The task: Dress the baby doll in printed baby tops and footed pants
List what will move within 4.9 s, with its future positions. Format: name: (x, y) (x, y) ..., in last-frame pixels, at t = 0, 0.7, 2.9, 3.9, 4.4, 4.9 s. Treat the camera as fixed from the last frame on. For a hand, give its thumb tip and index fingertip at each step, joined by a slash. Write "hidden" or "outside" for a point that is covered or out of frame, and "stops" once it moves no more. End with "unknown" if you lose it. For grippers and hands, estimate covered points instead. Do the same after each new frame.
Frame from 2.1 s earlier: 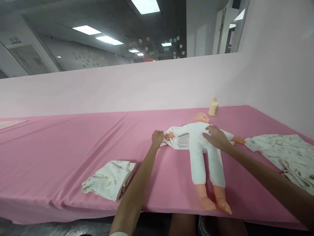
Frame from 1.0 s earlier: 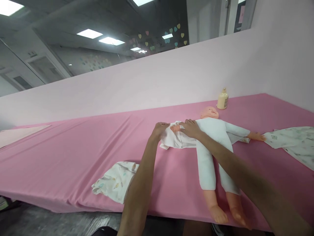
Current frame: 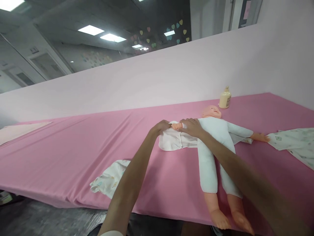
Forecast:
baby doll with white cloth body: (215, 132) (215, 133) hidden (215, 135) (207, 129) (212, 137)
printed long-sleeved baby top: (173, 139) (173, 142) (180, 135) (185, 131) (190, 130) (234, 135)
left hand: (174, 127)/(172, 128) (179, 127)/(174, 129) (194, 128)/(195, 123) (196, 135)/(198, 133) (246, 134)/(248, 129) (246, 125)/(239, 121)
right hand: (177, 129)/(180, 124) (180, 137)/(177, 132) unknown

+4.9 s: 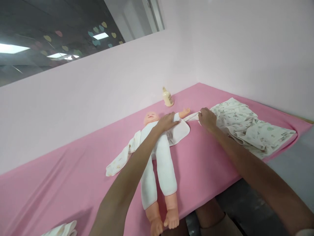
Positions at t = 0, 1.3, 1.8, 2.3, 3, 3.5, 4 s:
baby doll with white cloth body: (159, 143) (160, 146) (161, 147) (152, 139) (150, 138) (150, 150) (150, 150)
printed long-sleeved baby top: (178, 132) (179, 136) (181, 133) (181, 133) (175, 133) (172, 133) (156, 137)
left hand: (179, 121)/(175, 119) (180, 119)/(178, 113) (183, 120)/(179, 121) (183, 124)/(180, 123) (173, 126)/(173, 126) (136, 156)/(133, 154) (132, 159)/(128, 168)
right hand: (201, 112)/(200, 115) (179, 120)/(180, 121) (185, 116)/(184, 116) (187, 117)/(186, 114) (175, 123)/(176, 123) (183, 128)/(185, 132) (156, 137)/(154, 139)

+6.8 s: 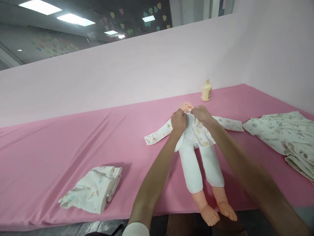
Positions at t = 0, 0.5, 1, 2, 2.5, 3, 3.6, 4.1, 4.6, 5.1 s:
left hand: (182, 114)/(184, 115) (184, 115)/(186, 116) (184, 115)/(187, 116) (183, 116)/(180, 119) (185, 115)/(184, 118) (187, 125)/(180, 124) (178, 117)/(178, 117) (181, 118)/(182, 119) (185, 118)/(186, 119) (186, 118)/(188, 117)

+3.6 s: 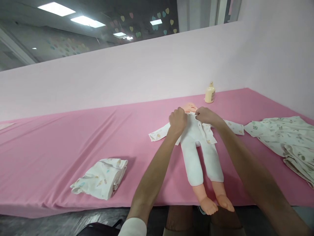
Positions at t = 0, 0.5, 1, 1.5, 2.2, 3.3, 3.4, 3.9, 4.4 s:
printed long-sleeved baby top: (202, 128) (202, 126) (200, 125) (200, 125) (194, 126) stops
left hand: (182, 116)/(182, 116) (185, 117)/(186, 118) (189, 117)/(189, 118) (189, 117)/(191, 117) unknown
right hand: (200, 120)/(200, 118) (202, 117)/(202, 117) (201, 120)/(204, 116) (199, 118)/(202, 115) (196, 116)/(196, 119) (194, 120)/(193, 125) (194, 120)/(194, 125) (194, 116)/(194, 117) (195, 116)/(193, 120)

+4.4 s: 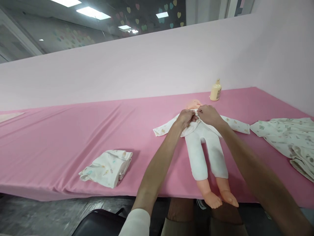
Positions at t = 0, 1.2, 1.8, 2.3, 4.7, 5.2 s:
printed long-sleeved baby top: (197, 123) (201, 117) (202, 118) (202, 118) stops
left hand: (195, 114)/(196, 115) (197, 123)/(198, 123) (200, 123)/(200, 125) (198, 125)/(199, 129) (198, 129)/(197, 132) (193, 136)/(195, 139)
right hand: (201, 112)/(198, 116) (206, 124)/(202, 128) (206, 124)/(203, 128) (205, 124)/(207, 130) (204, 130)/(202, 132) (213, 138)/(204, 138)

